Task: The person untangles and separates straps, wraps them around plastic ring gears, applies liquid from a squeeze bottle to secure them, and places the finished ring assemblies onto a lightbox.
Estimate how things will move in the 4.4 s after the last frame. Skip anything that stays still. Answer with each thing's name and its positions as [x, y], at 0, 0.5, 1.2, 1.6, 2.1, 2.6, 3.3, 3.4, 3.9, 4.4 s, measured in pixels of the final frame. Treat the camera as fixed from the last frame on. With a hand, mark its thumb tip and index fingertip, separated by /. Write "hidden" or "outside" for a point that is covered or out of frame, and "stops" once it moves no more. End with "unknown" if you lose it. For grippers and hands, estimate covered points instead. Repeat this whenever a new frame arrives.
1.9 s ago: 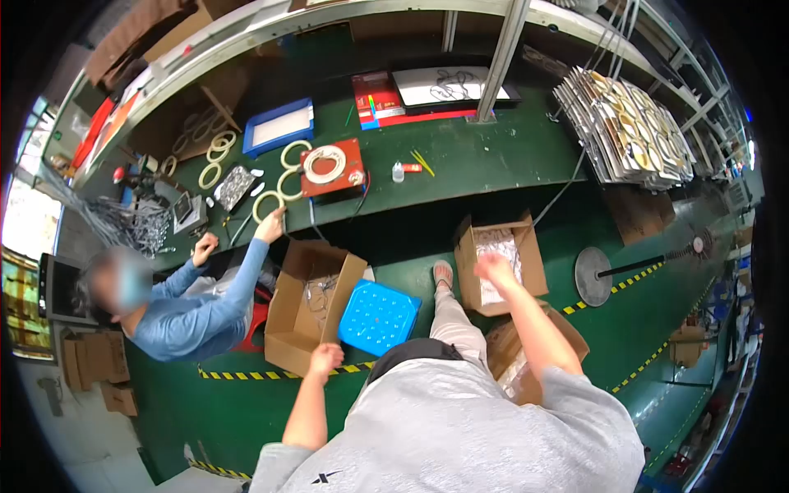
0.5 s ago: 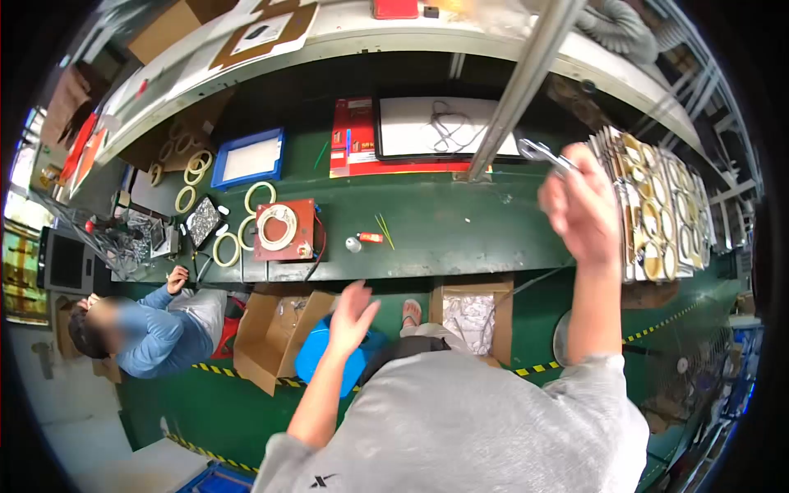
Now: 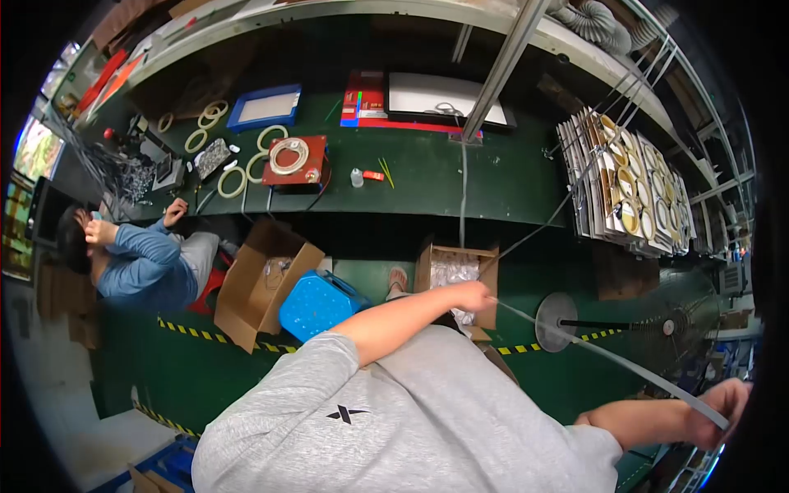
gray strap with metal ends: [475, 290] [389, 347] [420, 367] [508, 332] [624, 261] [613, 217] [625, 202] [632, 182] [618, 104] [607, 76]
left hand: [495, 304]/[484, 304] [557, 442]/[524, 441] [550, 433]/[528, 445] [482, 282]/[468, 309] [472, 243]/[474, 251] [488, 247]/[474, 257] [502, 248]/[494, 249] [502, 250]/[495, 249] [537, 214]/[534, 222] [566, 174]/[564, 185]

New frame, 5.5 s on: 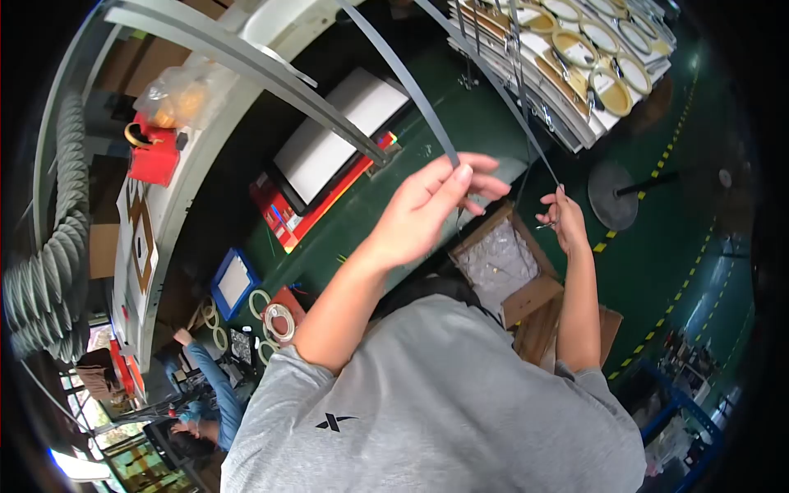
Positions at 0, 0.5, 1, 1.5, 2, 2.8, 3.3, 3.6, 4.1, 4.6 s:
gray strap with metal ends: [401, 74] [409, 83] [381, 56] outside outside outside [523, 94] [534, 114] [612, 194] [534, 179]
long gray straps: [519, 80] [519, 80] [519, 80] [519, 80] [519, 80] [519, 80] [518, 96] [535, 114] [615, 193] [530, 169]
left hand: [466, 166]/[494, 166] [499, 171]/[537, 159] [513, 194]/[530, 175] [550, 239]/[563, 216] [542, 226]/[550, 205] [384, 307]/[384, 300] [388, 316]/[389, 310] [384, 318]/[387, 316] [425, 271]/[424, 269] [566, 311]/[558, 318]
right hand: [560, 186]/[544, 200] [556, 210]/[547, 220] [538, 190]/[525, 203] [505, 61]/[497, 78] outside unknown

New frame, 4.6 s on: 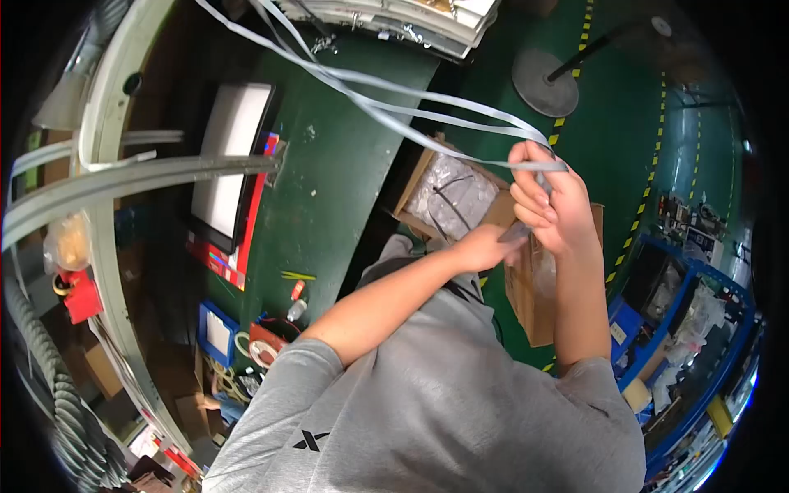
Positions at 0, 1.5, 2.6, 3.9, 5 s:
gray strap with metal ends: [401, 117] [303, 68] [343, 113] [457, 119] [367, 110]
long gray straps: [413, 101] [311, 66] [336, 106] [347, 164] [328, 128]
cardboard box with plastic bags: [549, 277] [549, 277] [549, 277] [559, 237] [513, 137]
left hand: [518, 244]/[513, 254] [374, 136]/[398, 148] [407, 129]/[422, 146] [485, 125]/[495, 138] [392, 94]/[420, 102]
right hand: [538, 145]/[516, 159] [576, 244]/[567, 236] [603, 271]/[602, 261] [553, 195]/[553, 196] [491, 168]/[494, 154]

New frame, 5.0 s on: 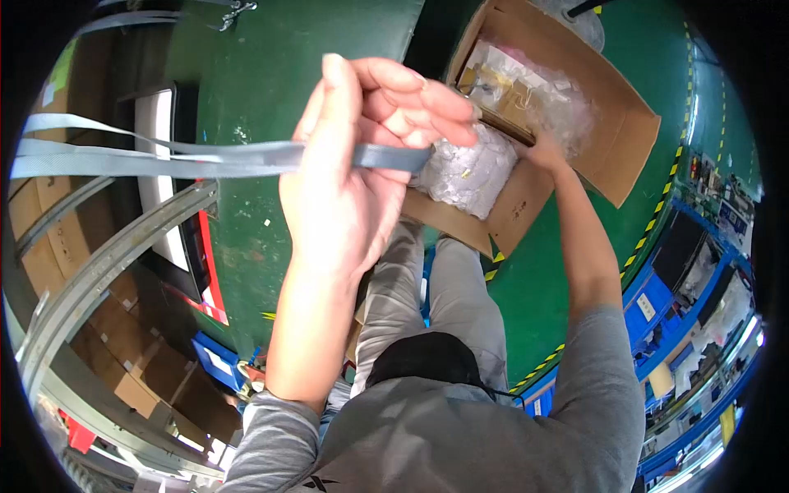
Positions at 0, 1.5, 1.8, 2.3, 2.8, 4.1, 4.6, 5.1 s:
cardboard box with plastic bags: [555, 99] [531, 97] [523, 114] stops
blue plastic stool: [428, 271] [428, 271] [428, 271] [405, 333] [430, 326] [448, 341] hidden hidden
left hand: [313, 69]/[407, 77] [418, 251]/[413, 234] [377, 320]/[378, 320] [401, 339]/[397, 342] [406, 342]/[386, 351] [409, 334]/[405, 335] [415, 349]/[411, 348] [381, 337]/[377, 337]
right hand: [522, 141]/[524, 120] [554, 156]/[558, 152] [524, 209]/[530, 204] [299, 300]/[307, 293] [283, 301]/[282, 300] [286, 296]/[287, 291] [289, 296]/[284, 297] [290, 300]/[282, 303]

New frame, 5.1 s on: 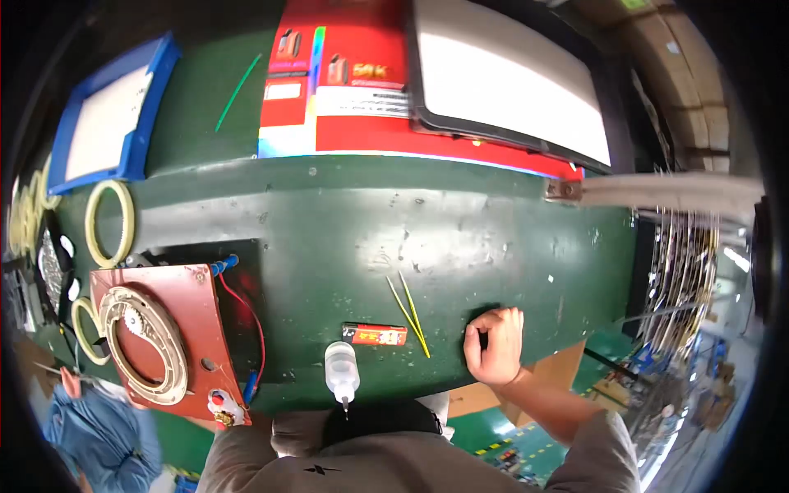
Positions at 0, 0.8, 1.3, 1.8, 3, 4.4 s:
black tray with white liner: [512, 80] [512, 80] [528, 77] [613, 64] outside [552, 340]
left hand: [265, 380]/[252, 371] [332, 347]/[317, 320] [330, 324]/[317, 305] [325, 332]/[312, 310] [328, 356]/[308, 325] [327, 343]/[311, 320]
right hand: [471, 330]/[476, 326] [538, 184]/[523, 169] [520, 111]/[514, 104] [663, 306]/[622, 257] outside [544, 411]/[529, 405]

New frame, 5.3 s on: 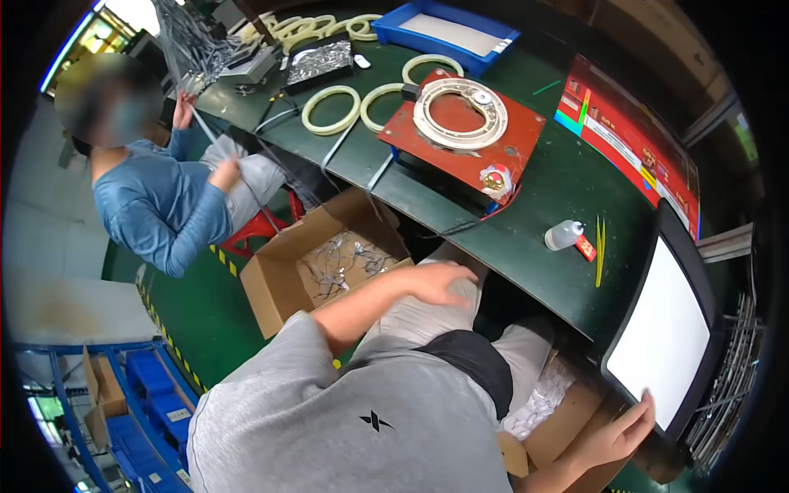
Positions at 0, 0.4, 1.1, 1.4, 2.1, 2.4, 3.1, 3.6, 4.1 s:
cream ring gear with strap: [388, 108] [388, 108] [458, 106] [462, 109] stops
left hand: [464, 306]/[471, 276] [366, 126]/[365, 105] [437, 137]/[448, 123] [449, 137]/[461, 121] [400, 94]/[398, 85] [411, 113]/[404, 111] [504, 133]/[502, 89] [492, 201]/[508, 175] [481, 220]/[493, 190]
right hand: [641, 403]/[646, 394] [502, 343]/[502, 338] [436, 345]/[437, 342] [439, 348]/[440, 346] stops

